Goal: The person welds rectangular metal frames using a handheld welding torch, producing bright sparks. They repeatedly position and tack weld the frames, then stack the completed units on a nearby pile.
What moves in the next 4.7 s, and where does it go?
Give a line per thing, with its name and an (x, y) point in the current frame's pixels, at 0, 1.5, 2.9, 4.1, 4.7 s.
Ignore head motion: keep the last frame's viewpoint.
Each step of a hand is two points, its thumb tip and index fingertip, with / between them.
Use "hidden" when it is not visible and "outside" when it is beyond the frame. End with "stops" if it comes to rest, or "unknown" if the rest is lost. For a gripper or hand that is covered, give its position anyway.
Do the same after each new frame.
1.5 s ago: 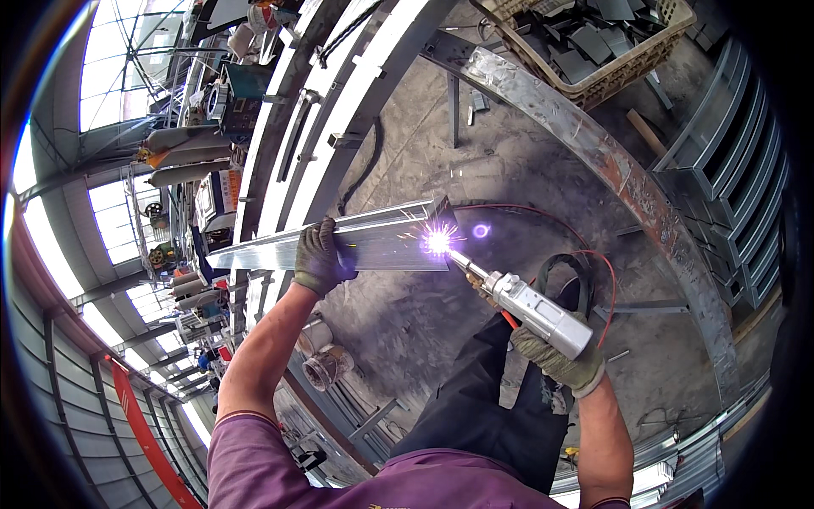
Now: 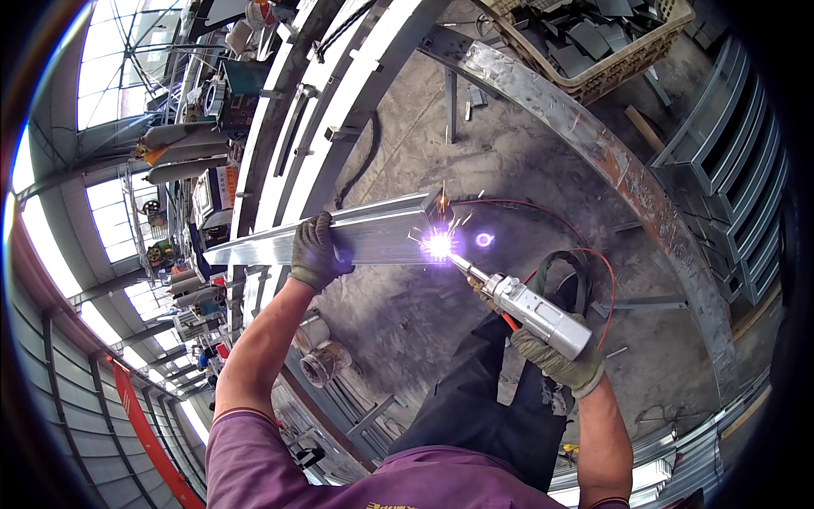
long narrow rectangular metal frame: (333, 239) (335, 240) (325, 243) (318, 237) (314, 251)
silver handheld welding torch: (534, 313) (536, 321) (551, 321) (760, 210) (655, 90)
left hand: (348, 265)/(326, 214) (350, 267)/(325, 214) (356, 266)/(330, 217) (341, 245)/(331, 221) (360, 264)/(331, 235)
right hand: (527, 346)/(518, 317) (519, 356)/(520, 332) (535, 346)/(544, 328) (733, 219)/(738, 200) (634, 123)/(643, 117)

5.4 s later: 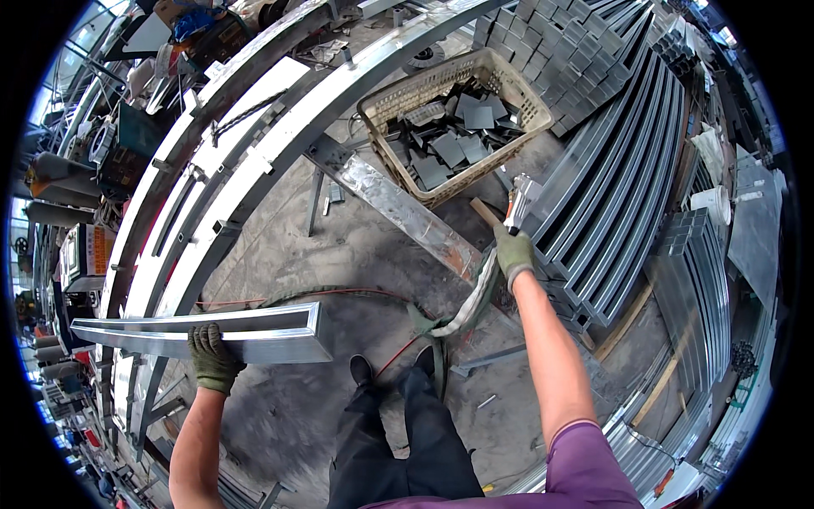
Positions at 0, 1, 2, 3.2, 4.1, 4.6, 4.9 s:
long narrow rectangular metal frame: (203, 337) (201, 336) (173, 338) (187, 337) (288, 342) (283, 344) (277, 342)
left hand: (240, 357)/(212, 323) (236, 348)/(214, 320) (268, 347)/(259, 321) (308, 412)/(316, 400) (162, 340)/(168, 338) (160, 338)/(166, 333) (153, 334)/(156, 329)
right hand: (496, 225)/(504, 235) (494, 244)/(498, 241) (299, 399)/(295, 374) (274, 358)/(277, 347) (265, 365)/(272, 362) (184, 348)/(192, 363) (196, 342)/(193, 349)

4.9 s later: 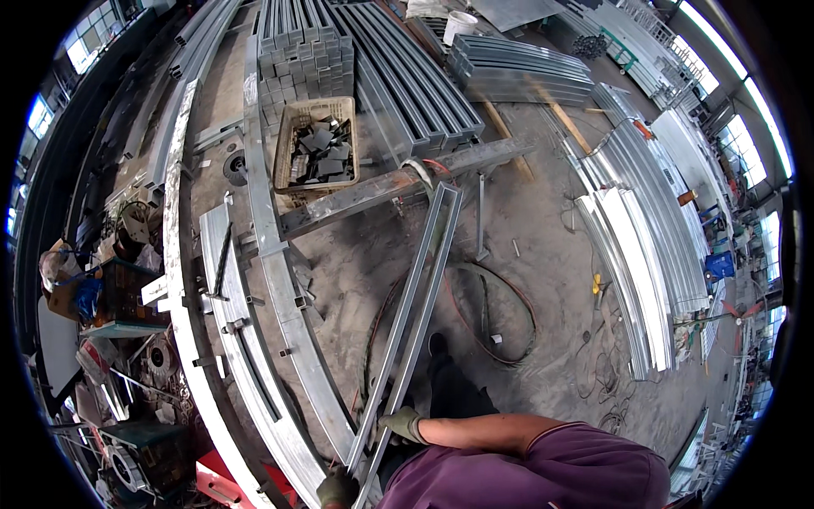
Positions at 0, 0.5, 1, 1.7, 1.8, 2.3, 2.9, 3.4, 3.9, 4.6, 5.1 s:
long narrow rectangular metal frame: (404, 341) (431, 329) (465, 282) (546, 221) (554, 217) (583, 184) (582, 146) (576, 124) (571, 94) (553, 79) (544, 77)
left hand: (351, 480)/(346, 477) (352, 502)/(345, 504) (372, 467)/(358, 465) (450, 333)/(438, 335) (462, 305)/(450, 308) (518, 234)/(509, 238) (562, 183)/(554, 187) (553, 128)/(548, 133) (549, 90)/(544, 93) (544, 70)/(542, 73) (544, 70)/(543, 72)
right hand: (376, 418)/(382, 429) (402, 409)/(405, 417) (456, 343)/(457, 359) (537, 237)/(535, 251) (547, 230)/(543, 241) (573, 195)/(570, 204) (586, 149)/(586, 156) (585, 121)/(584, 126) (580, 91)/(579, 95) (584, 84)/(582, 87) (581, 81)/(580, 84)

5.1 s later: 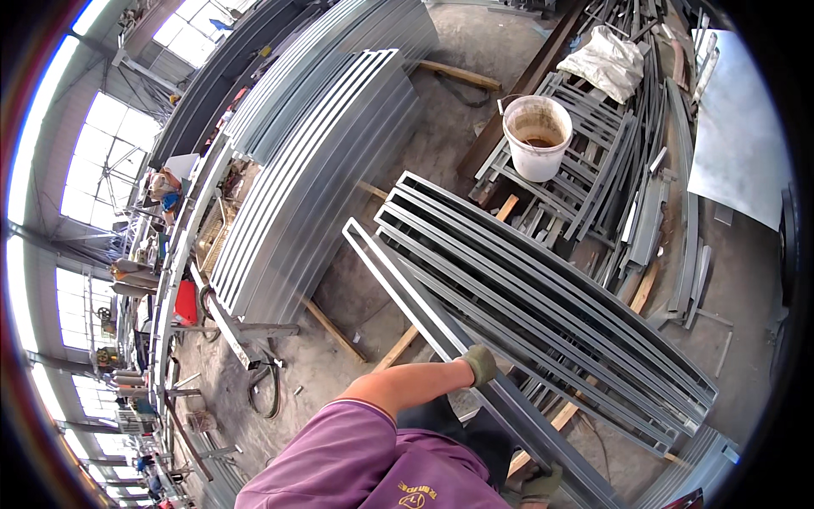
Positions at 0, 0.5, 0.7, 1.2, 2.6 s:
long narrow rectangular metal frame: (481, 379) (536, 384) (556, 381) (552, 378) (485, 322)
left hand: (484, 375)/(485, 374) (503, 358)/(497, 349) (502, 352)/(502, 339) (412, 383)/(404, 377) (386, 502)/(384, 506)
right hand: (558, 463)/(546, 461) (570, 431)/(571, 426) (580, 412)/(577, 410) (583, 384)/(576, 386) (552, 335)/(539, 340)

